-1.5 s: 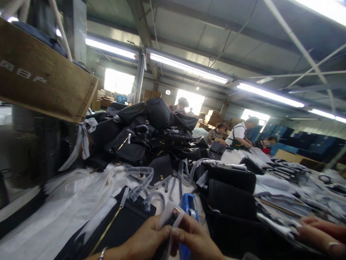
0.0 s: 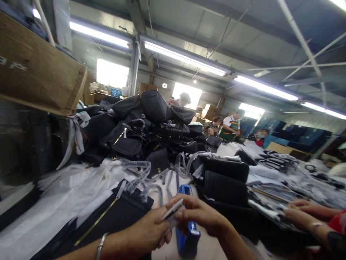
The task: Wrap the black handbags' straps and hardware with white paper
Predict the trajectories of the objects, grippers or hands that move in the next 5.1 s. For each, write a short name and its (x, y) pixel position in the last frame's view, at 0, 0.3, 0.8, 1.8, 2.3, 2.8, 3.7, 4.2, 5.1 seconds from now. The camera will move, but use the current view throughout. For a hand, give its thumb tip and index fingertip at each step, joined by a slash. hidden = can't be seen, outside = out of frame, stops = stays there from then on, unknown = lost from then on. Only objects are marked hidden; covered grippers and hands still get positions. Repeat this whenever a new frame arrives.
white wrapping paper: (173, 212) (174, 214) (177, 215) (171, 215) (167, 205) (168, 201) (160, 210) (159, 214) (160, 210)
left hand: (180, 214)/(183, 225) (174, 219)/(173, 214) (165, 227)/(174, 220) unknown
right hand: (179, 218)/(170, 207) (181, 214)/(177, 210) (186, 217)/(182, 212) (178, 209)/(177, 197) (175, 202)/(174, 204) (174, 197)/(175, 205) (203, 220)/(205, 233) (196, 219)/(198, 232) unknown

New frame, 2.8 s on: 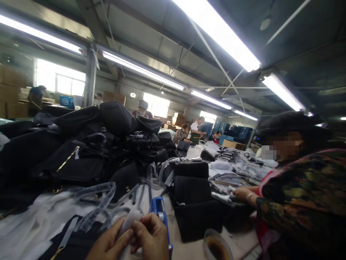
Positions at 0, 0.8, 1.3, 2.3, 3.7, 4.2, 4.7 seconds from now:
white wrapping paper: (130, 225) (117, 242) (115, 247) (118, 241) (108, 244) (111, 244) outside
left hand: (135, 227)/(139, 219) (133, 231)/(128, 247) (133, 229)/(131, 243) (128, 237)/(127, 245) (109, 238)/(123, 238) (121, 243)/(125, 252) (123, 237)/(123, 252)
right hand: (135, 219)/(138, 227) (171, 231)/(174, 244) (164, 233)/(168, 246) unknown

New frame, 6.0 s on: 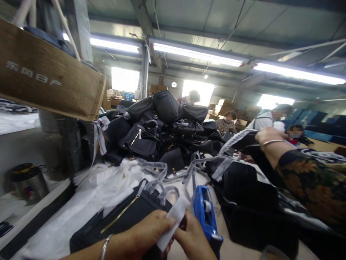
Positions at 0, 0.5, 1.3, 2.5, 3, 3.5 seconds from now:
left hand: (181, 216)/(176, 234) (187, 220)/(183, 235) (182, 224)/(174, 233) (177, 223)/(172, 228) (174, 232)/(176, 236) (179, 234)/(183, 241)
right hand: (167, 225)/(169, 216) (185, 217)/(177, 215) (213, 217)/(210, 222) (215, 254)/outside (175, 231)/(170, 231) (175, 226)/(178, 202)

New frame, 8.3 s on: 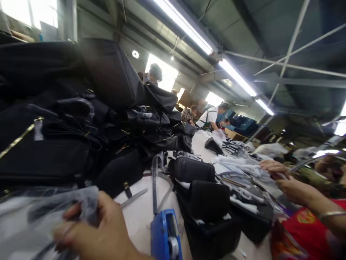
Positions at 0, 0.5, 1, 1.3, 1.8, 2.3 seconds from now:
black handbag with gold zipper: hidden hidden (223, 134) (220, 136) (202, 162) (200, 167)
white wrapping paper: hidden hidden (205, 116) (208, 123) (191, 150) (190, 151)

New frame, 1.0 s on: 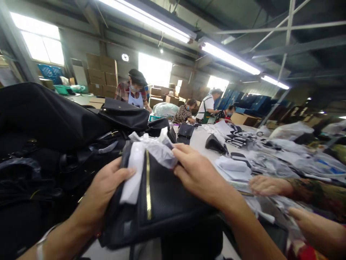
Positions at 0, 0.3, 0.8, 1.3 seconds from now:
black handbag with gold zipper: (159, 199) (190, 163) (188, 183) (185, 190)
white wrapping paper: (134, 173) (174, 148) (175, 168) (174, 170)
left hand: (135, 170)/(137, 165) (176, 149)/(175, 150) (174, 165)/(176, 168) (175, 172)/(175, 171)
right hand: (177, 165)/(173, 167) (189, 148)/(189, 148) (182, 171)/(184, 169) (181, 173)/(183, 170)

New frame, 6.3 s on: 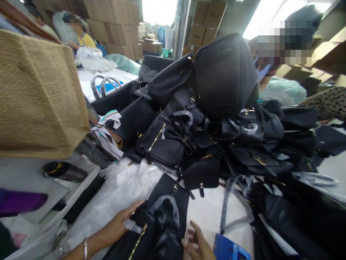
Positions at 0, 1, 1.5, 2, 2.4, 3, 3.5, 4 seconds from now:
black handbag with gold zipper: (157, 231) (145, 259) stops
coiled black strap: (170, 240) (163, 218) (166, 235) (167, 252) (171, 238) (176, 238) (173, 259) (167, 243)
yellow rubber band: hidden (163, 225) (168, 227) (173, 229) (177, 230) (182, 229) (190, 249) outside
left hand: (141, 222)/(147, 202) (151, 245)/(159, 221) (164, 240)/(167, 236) (168, 251)/(165, 259) (167, 259)/(167, 257) (163, 255)/(179, 226) outside/(184, 256) (160, 255)/(168, 246)
right hand: (185, 236)/(188, 224) (161, 232)/(160, 222) (173, 253)/(174, 239) (170, 259)/(168, 253) (185, 234)/(183, 232) (187, 233)/(185, 234) (193, 249)/(191, 252) outside

